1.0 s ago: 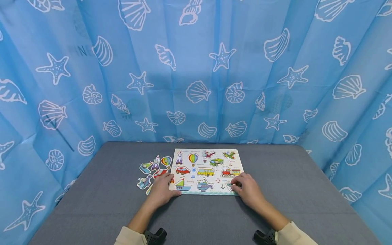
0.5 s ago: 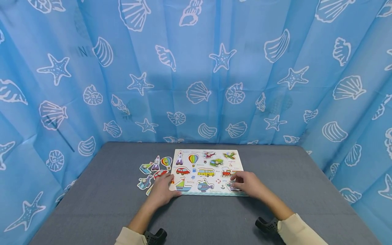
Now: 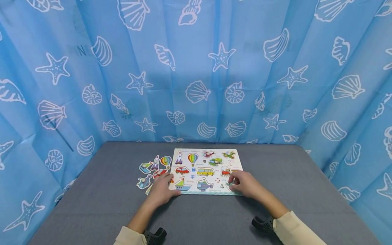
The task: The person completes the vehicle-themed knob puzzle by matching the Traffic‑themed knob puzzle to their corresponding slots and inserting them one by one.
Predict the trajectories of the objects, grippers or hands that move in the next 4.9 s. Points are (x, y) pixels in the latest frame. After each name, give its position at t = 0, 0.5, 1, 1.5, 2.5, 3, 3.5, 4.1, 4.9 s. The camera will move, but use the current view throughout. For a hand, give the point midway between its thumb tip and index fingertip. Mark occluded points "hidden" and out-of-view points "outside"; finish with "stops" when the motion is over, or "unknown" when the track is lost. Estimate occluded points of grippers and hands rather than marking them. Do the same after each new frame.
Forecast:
right hand: (234, 186) (235, 187) (237, 178) (242, 165) stops

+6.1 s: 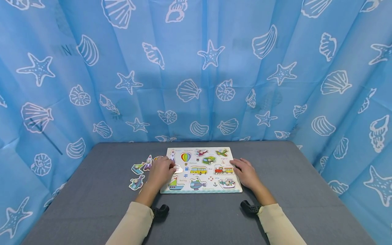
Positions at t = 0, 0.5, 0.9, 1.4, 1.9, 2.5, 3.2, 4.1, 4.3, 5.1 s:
yellow bus puzzle piece: (147, 190) (147, 190) (147, 190) (147, 190) (148, 190) (148, 189) (148, 188) (161, 169) (167, 167) (187, 167)
left hand: (178, 168) (178, 169) (177, 169) (164, 172) (157, 182) (152, 189) (151, 189) (164, 173) (169, 170) (188, 169)

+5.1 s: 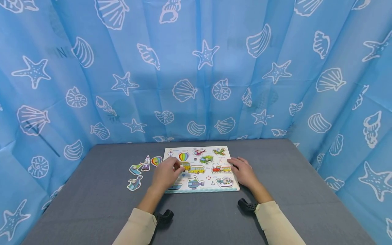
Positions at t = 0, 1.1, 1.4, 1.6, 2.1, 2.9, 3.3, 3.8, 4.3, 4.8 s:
yellow bus puzzle piece: (184, 167) (196, 170) stops
left hand: (186, 169) (199, 171) (199, 170) (200, 170) (200, 170) (198, 168) (186, 164) (173, 161) (166, 161) (163, 161)

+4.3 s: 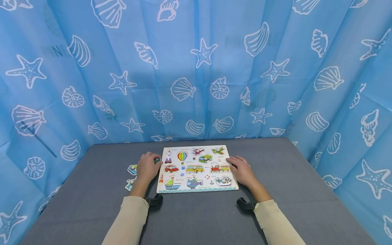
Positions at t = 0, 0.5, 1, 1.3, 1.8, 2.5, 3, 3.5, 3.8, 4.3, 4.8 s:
hot-air balloon puzzle piece: (156, 161) (155, 161) (155, 161) (155, 161) (156, 161) (159, 154) (169, 151) (179, 155) (180, 154) stops
left hand: (165, 160) (162, 161) (160, 161) (159, 161) (159, 161) (162, 154) (174, 152) (183, 156) (184, 155) (185, 156) (187, 157)

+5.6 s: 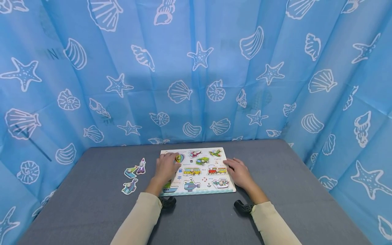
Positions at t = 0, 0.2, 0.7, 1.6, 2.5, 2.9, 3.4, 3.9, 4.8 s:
purple and white rocket puzzle piece: (141, 167) (141, 167) (142, 166) (142, 166) (144, 164) (149, 159) (159, 155) (165, 155) (165, 159)
left hand: (184, 158) (181, 158) (164, 160) (147, 164) (147, 162) (153, 158) (164, 155) (170, 156) (171, 159)

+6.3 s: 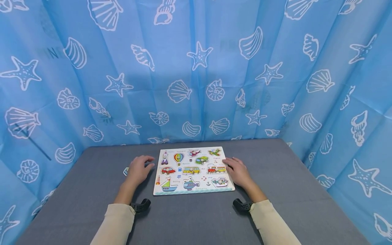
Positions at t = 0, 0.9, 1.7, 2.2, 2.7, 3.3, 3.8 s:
sailboat puzzle piece: (127, 172) hidden (129, 172) (130, 172) (135, 171) (145, 168) (146, 168)
left hand: (157, 162) (145, 165) (134, 170) (133, 171) (137, 170) (143, 170) (148, 167)

